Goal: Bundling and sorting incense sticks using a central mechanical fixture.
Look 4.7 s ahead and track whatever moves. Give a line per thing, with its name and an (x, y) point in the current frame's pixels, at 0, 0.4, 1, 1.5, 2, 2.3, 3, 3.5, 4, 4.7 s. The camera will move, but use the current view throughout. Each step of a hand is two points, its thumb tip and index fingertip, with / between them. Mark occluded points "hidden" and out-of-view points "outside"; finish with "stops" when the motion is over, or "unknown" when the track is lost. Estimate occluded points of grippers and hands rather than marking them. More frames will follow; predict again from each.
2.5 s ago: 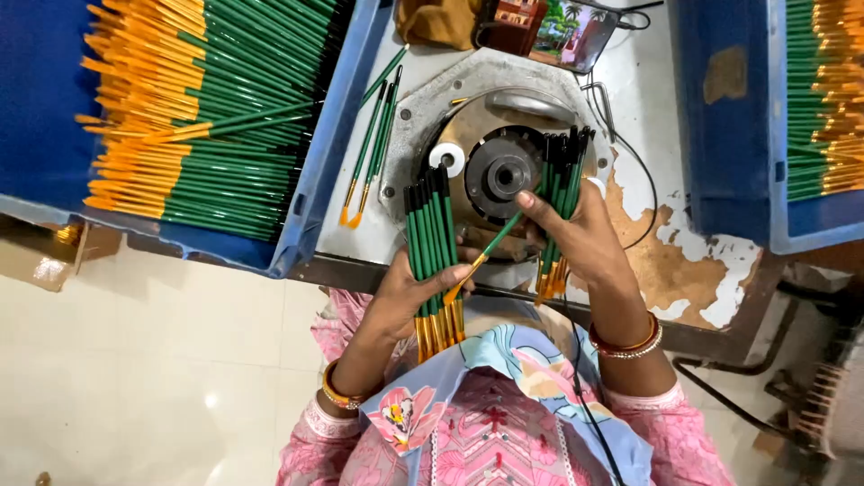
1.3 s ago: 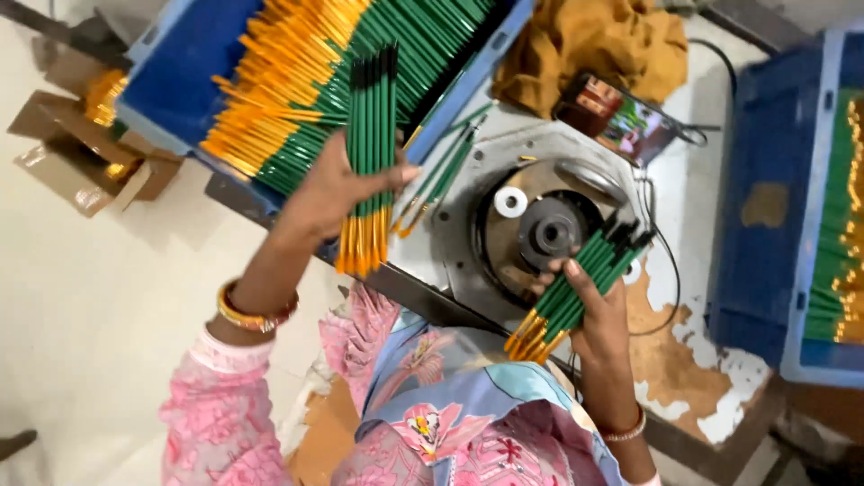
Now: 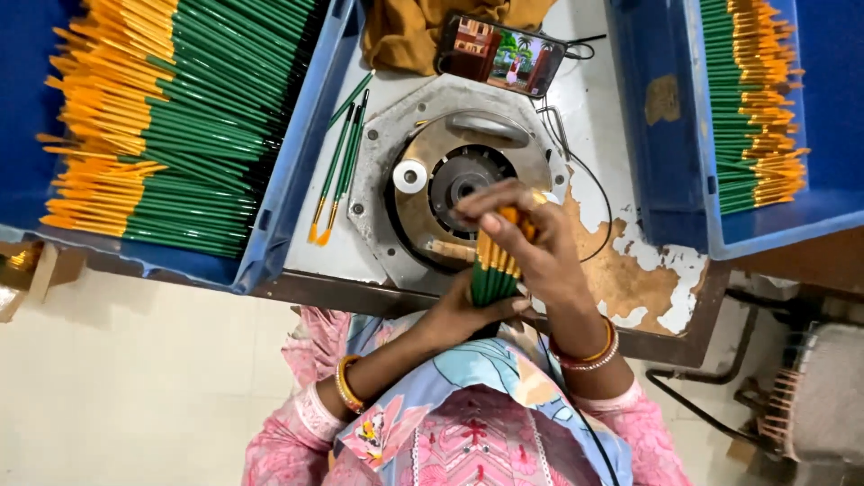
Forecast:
bunch of green paintbrushes with orange tips: (495, 263) (459, 261) (464, 267) (470, 282) (467, 282) (468, 282) (472, 189) (463, 177) (465, 189) (468, 198)
left hand: (521, 306)/(520, 299) (478, 304)/(485, 299) (471, 308)/(476, 282) (463, 327)/(478, 307) (467, 326)/(476, 300) (471, 326)/(477, 308) (463, 244)/(478, 212) (462, 230)/(469, 194) (463, 242)/(472, 209) (469, 247)/(474, 212)
right hand: (487, 223)/(475, 216) (463, 288)/(468, 243) (480, 284)/(481, 269) (474, 306)/(476, 285) (475, 304)/(474, 284) (474, 307)/(474, 288) (467, 224)/(467, 188) (467, 206)/(463, 174) (456, 220)/(460, 191) (458, 210)/(464, 191)

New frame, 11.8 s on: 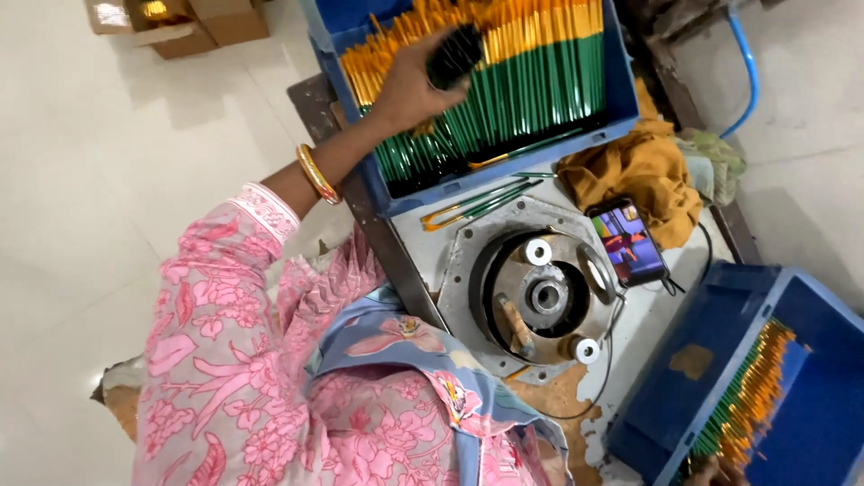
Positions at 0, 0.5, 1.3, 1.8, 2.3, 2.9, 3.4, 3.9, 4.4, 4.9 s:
bunch of green paintbrushes with orange tips: (448, 65) (505, 240) (489, 347) (466, 317) (460, 315) (468, 320) (464, 303) (456, 311) (459, 322) (460, 300)
small bunch of green paintbrushes: hidden hidden hidden (637, 382) (578, 342) (599, 357) (680, 430) (577, 352) (577, 351) (663, 410)
left hand: (463, 81)/(454, 39) (534, 228)/(534, 205) (507, 357)/(513, 335) (492, 303)/(492, 296) (490, 316)/(486, 304) (488, 331)/(488, 316) (495, 306)/(487, 297) (482, 308)/(476, 301) (485, 326)/(481, 314) (489, 305)/(481, 295)
right hand: (711, 463)/(717, 463) (725, 415)/(736, 412) (552, 347)/(587, 316) (677, 402)/(663, 401) (581, 349)/(586, 347) (587, 350)/(583, 345) (662, 405)/(651, 405) (574, 357)/(583, 345) (567, 352)/(577, 340) (638, 389)/(632, 392)

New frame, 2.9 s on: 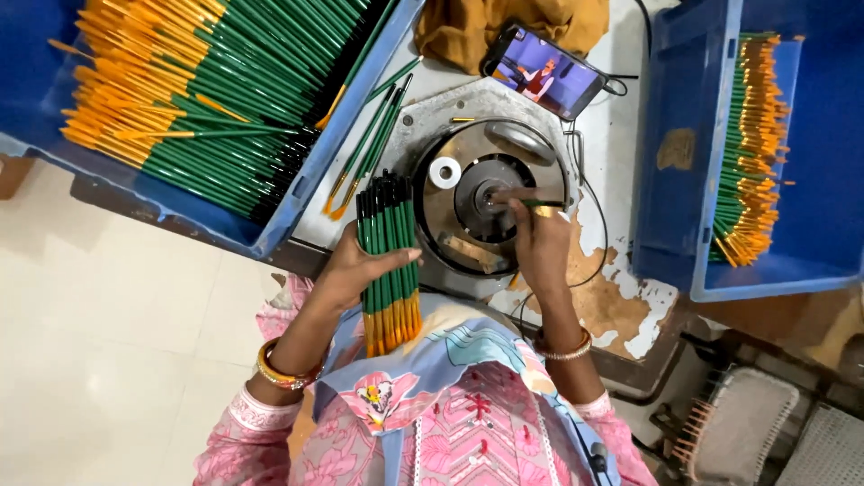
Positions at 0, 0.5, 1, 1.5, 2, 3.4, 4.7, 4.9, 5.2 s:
bunch of green paintbrushes with orange tips: (389, 263) (371, 252) (374, 262) (383, 270) (364, 253) (365, 258) (381, 263) (375, 271) (366, 264)
small bunch of green paintbrushes: (535, 204) (639, 230) (517, 209) (515, 210) (615, 221) (616, 212) (602, 239) (597, 258) (512, 211)
left hand: (413, 260)/(407, 243) (400, 233)/(393, 227) (394, 241)/(390, 235) (408, 257)/(401, 245) (392, 238)/(384, 230) (391, 246)/(390, 234) (415, 256)/(404, 239) (385, 232)/(389, 228) (383, 240)/(382, 230)
right hand: (518, 206)/(513, 203) (610, 218)/(602, 222) (518, 216)/(518, 200) (508, 217)/(508, 199) (579, 217)/(578, 222) (578, 210)/(574, 218) (548, 233)/(552, 233) (557, 223)/(570, 223) (505, 219)/(512, 203)

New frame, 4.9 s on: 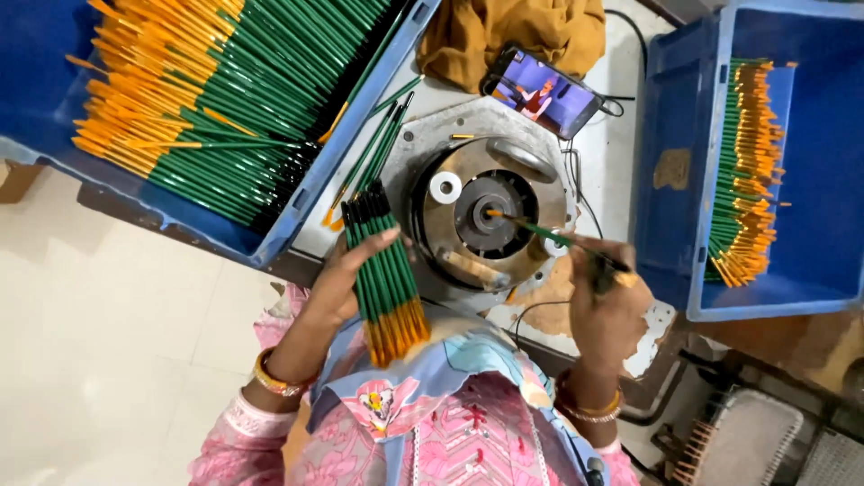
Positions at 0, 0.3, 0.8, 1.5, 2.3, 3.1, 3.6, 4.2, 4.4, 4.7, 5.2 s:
bunch of green paintbrushes with orange tips: (383, 277) (374, 269) (383, 276) (384, 274) (393, 281) (382, 272) (387, 274) (376, 283) (378, 281) (386, 277) (401, 291)
small bunch of green paintbrushes: (602, 270) (519, 222) (519, 223) (530, 232) (554, 242) (520, 223) (522, 222) (595, 270) (514, 236) (518, 231) (523, 272)
left hand: (394, 238)/(398, 235) (392, 246)/(391, 236) (406, 261)/(401, 249) (397, 251)/(396, 234) (420, 272)/(411, 250) (404, 260)/(400, 250) (411, 270)/(406, 254) (391, 259)/(390, 248) (398, 266)/(396, 252) (406, 262)/(403, 249) (429, 294)/(421, 267)
right hand: (563, 235)/(576, 235) (512, 229)/(519, 214) (507, 226)/(513, 210) (536, 240)/(543, 226) (526, 231)/(531, 215) (515, 234)/(518, 211) (516, 232)/(520, 209) (560, 240)/(576, 234) (515, 244)/(522, 214) (509, 237)/(518, 216) (499, 248)/(511, 239)

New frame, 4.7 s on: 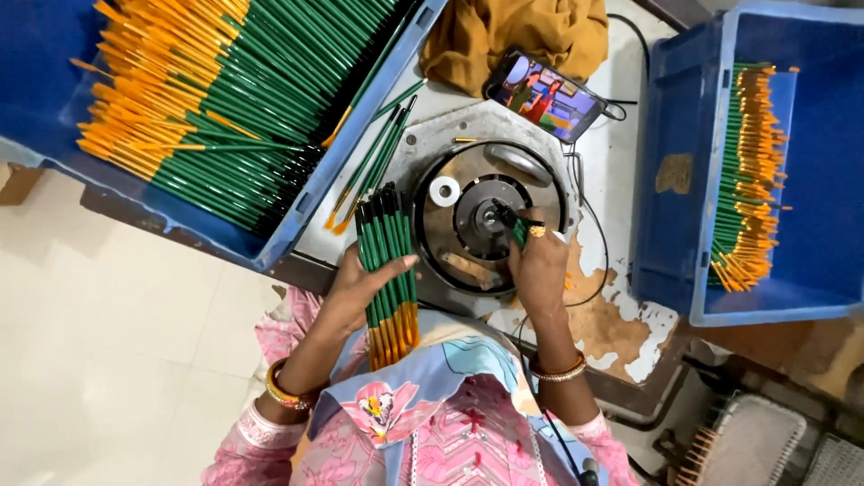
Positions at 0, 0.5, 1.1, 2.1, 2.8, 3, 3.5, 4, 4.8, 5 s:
bunch of green paintbrushes with orange tips: (387, 277) (402, 290) (383, 275) (398, 290) (382, 275) (378, 276) (409, 291) (387, 279) (403, 286) (407, 287)
small bunch of green paintbrushes: (520, 231) (525, 272) (523, 235) (533, 280) (522, 235) (517, 235) (522, 281) (516, 238) (514, 274) (568, 274)
left hand: (408, 262)/(404, 249) (431, 293)/(423, 267) (405, 262)/(400, 251) (427, 286)/(421, 259) (403, 264)/(397, 255) (397, 265)/(393, 255) (436, 293)/(432, 261) (407, 263)/(402, 246) (433, 298)/(427, 274) (434, 286)/(434, 262)
right hand: (511, 237)/(520, 216) (501, 248)/(512, 239) (521, 240)/(530, 217) (506, 270)/(517, 260) (517, 238)/(524, 218) (512, 236)/(522, 217) (497, 278)/(509, 264) (514, 241)/(520, 218) (494, 256)/(512, 242) (534, 262)/(538, 253)

